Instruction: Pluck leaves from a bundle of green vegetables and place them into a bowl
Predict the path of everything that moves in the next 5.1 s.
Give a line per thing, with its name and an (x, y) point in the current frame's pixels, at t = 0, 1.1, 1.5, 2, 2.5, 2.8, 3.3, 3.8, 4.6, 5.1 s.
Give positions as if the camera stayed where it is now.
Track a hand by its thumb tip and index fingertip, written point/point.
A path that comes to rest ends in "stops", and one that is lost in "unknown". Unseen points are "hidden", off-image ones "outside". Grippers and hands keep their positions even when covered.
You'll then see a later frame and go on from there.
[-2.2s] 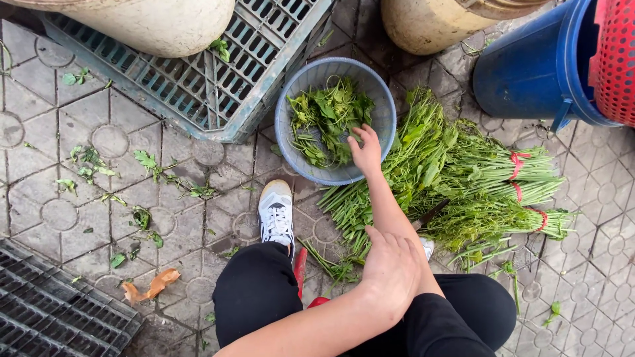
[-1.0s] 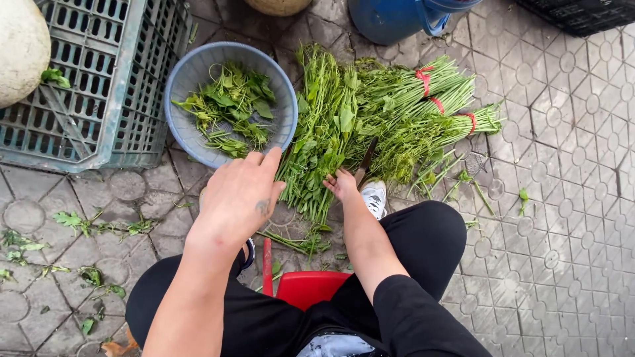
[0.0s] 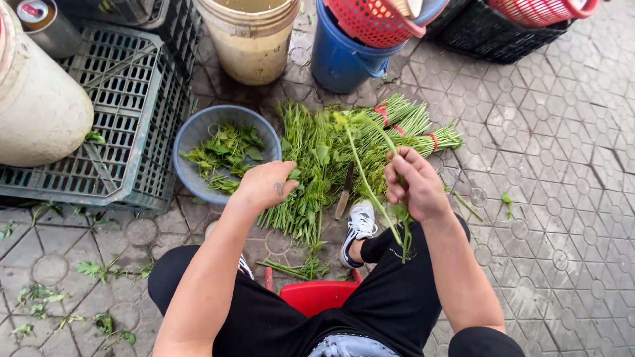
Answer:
leafy green vegetable stem: (375, 134) (428, 130) (370, 147) (322, 157) (265, 165) (256, 182) (249, 163) (249, 152) (239, 161) (251, 158)
left hand: (299, 181)/(294, 167) (282, 184)/(287, 187) (319, 205)/(321, 199) (301, 166)/(308, 168) (238, 174)/(251, 173) (227, 182)/(235, 185) (232, 172)/(238, 171) (240, 165)/(241, 165) (231, 168)/(232, 163) (251, 167)/(247, 171)
right hand: (397, 158)/(389, 154) (422, 164)/(422, 157) (372, 182)/(368, 175) (328, 195)/(340, 175) (314, 190)/(311, 194) (326, 173)/(329, 181) (378, 113)/(379, 122) (373, 161)/(370, 146) (280, 164)/(280, 162) (283, 118)/(282, 117)

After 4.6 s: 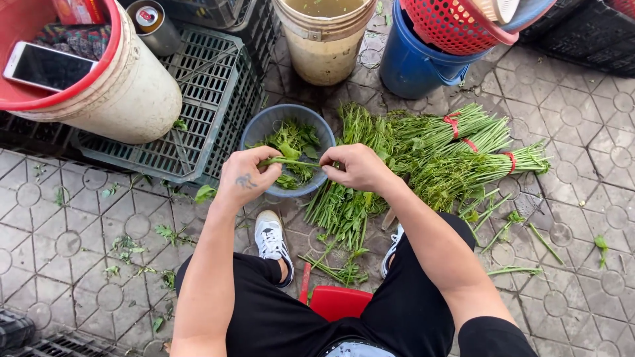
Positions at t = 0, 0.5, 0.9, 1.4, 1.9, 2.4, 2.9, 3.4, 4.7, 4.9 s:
leafy green vegetable stem: (286, 161) (298, 159) (261, 156) (270, 148) (320, 156) (331, 124) (341, 145) (341, 155) (336, 149) (338, 149)
left hand: (277, 166)/(280, 161) (296, 167)/(292, 170) (259, 168)/(258, 168) (263, 163)/(264, 162) (319, 165)/(325, 166) (348, 147)/(352, 137) (342, 145)/(343, 140) (346, 165)/(345, 148) (336, 149)/(338, 144) (334, 148)/(336, 143)
right hand: (323, 168)/(324, 167) (333, 124)/(332, 123) (410, 76)/(412, 78) (308, 127)/(303, 112) (319, 125)/(318, 112) (351, 137)/(352, 129) (349, 142)/(349, 135) (346, 151)/(350, 140) (343, 150)/(337, 146) (345, 156)/(342, 146)

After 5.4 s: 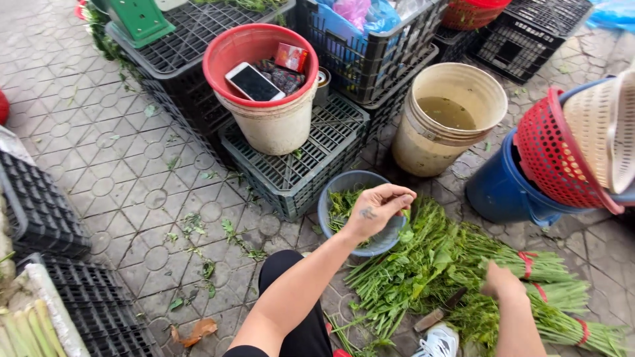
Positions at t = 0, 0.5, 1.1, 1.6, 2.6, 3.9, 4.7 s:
leafy green vegetable stem: (406, 218) (425, 221) (420, 213) (435, 244) (409, 241) (424, 230) (411, 256)
left hand: (410, 201)/(415, 196) (425, 215)/(429, 211) (411, 226)/(414, 228) (424, 246)/(420, 248) (403, 248)/(397, 247) (415, 245)/(416, 250) (412, 253)/(412, 260)
right hand: (480, 281)/(486, 276) (421, 226)/(427, 214) (527, 239)/(536, 231) (508, 255)/(505, 251) (418, 242)/(419, 240) (431, 231)/(428, 230) (460, 209)/(471, 196)

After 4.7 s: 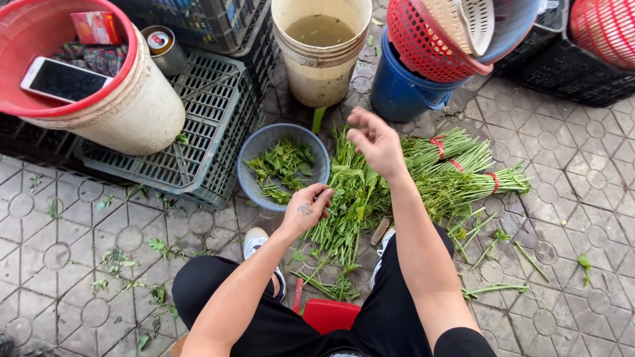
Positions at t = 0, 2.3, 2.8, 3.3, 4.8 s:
leafy green vegetable stem: (331, 194) (311, 167) (288, 149) (279, 151) (321, 171)
left hand: (330, 191)/(334, 197) (303, 177)/(309, 165) (267, 170)/(272, 160) (272, 164)/(280, 162) (312, 181)/(319, 184)

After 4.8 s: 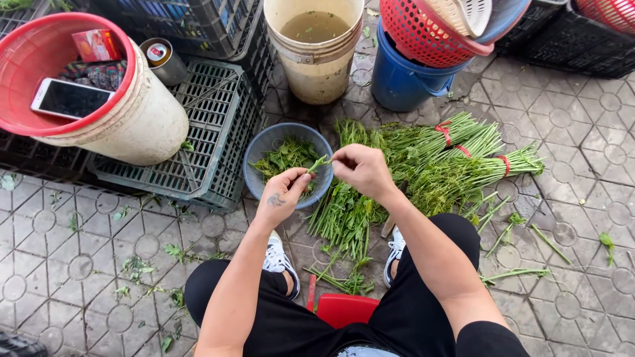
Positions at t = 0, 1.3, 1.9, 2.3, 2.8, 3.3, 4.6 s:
leafy green vegetable stem: (316, 166) (317, 170) (301, 162) (345, 163) hidden hidden hidden
left hand: (307, 176)/(316, 179) (314, 182)/(320, 172) (309, 172)/(317, 166) (344, 172)/(347, 156) (329, 186)/(327, 169) (318, 216)/(316, 199) (265, 178)/(268, 180)
right hand: (333, 163)/(330, 161) (319, 165)/(318, 163) (322, 179)/(319, 177) (343, 182)/(348, 173) (385, 216)/(386, 207) (367, 224)/(370, 222) (380, 178)/(384, 181)

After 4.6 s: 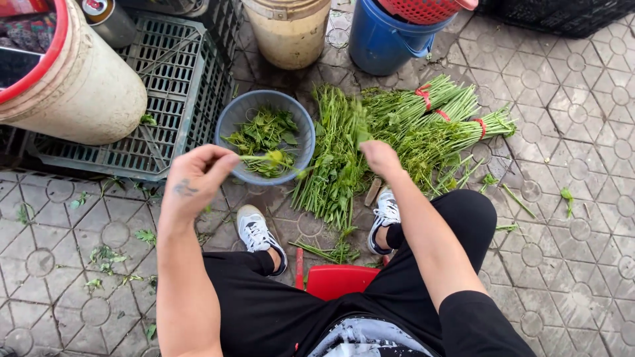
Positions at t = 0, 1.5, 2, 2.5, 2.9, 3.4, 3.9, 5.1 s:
green vegetable stem with yellowish leaf: (266, 159) (268, 133) (269, 133) (211, 139) (246, 141) (251, 146) (260, 146) (277, 174)
left hand: (238, 158)/(242, 160) (250, 173)/(253, 166) (273, 151)/(275, 157) (226, 149)/(230, 149) (261, 149)/(266, 154) (268, 145)/(268, 139) (258, 142)/(259, 141) (252, 148)/(269, 133)
right hand: (359, 152)/(363, 154) (292, 113)/(288, 111) (297, 108)/(293, 108) (300, 76)/(303, 62) (259, 117)/(252, 89) (258, 136)/(254, 133) (262, 140)/(255, 139) (285, 179)/(279, 161)

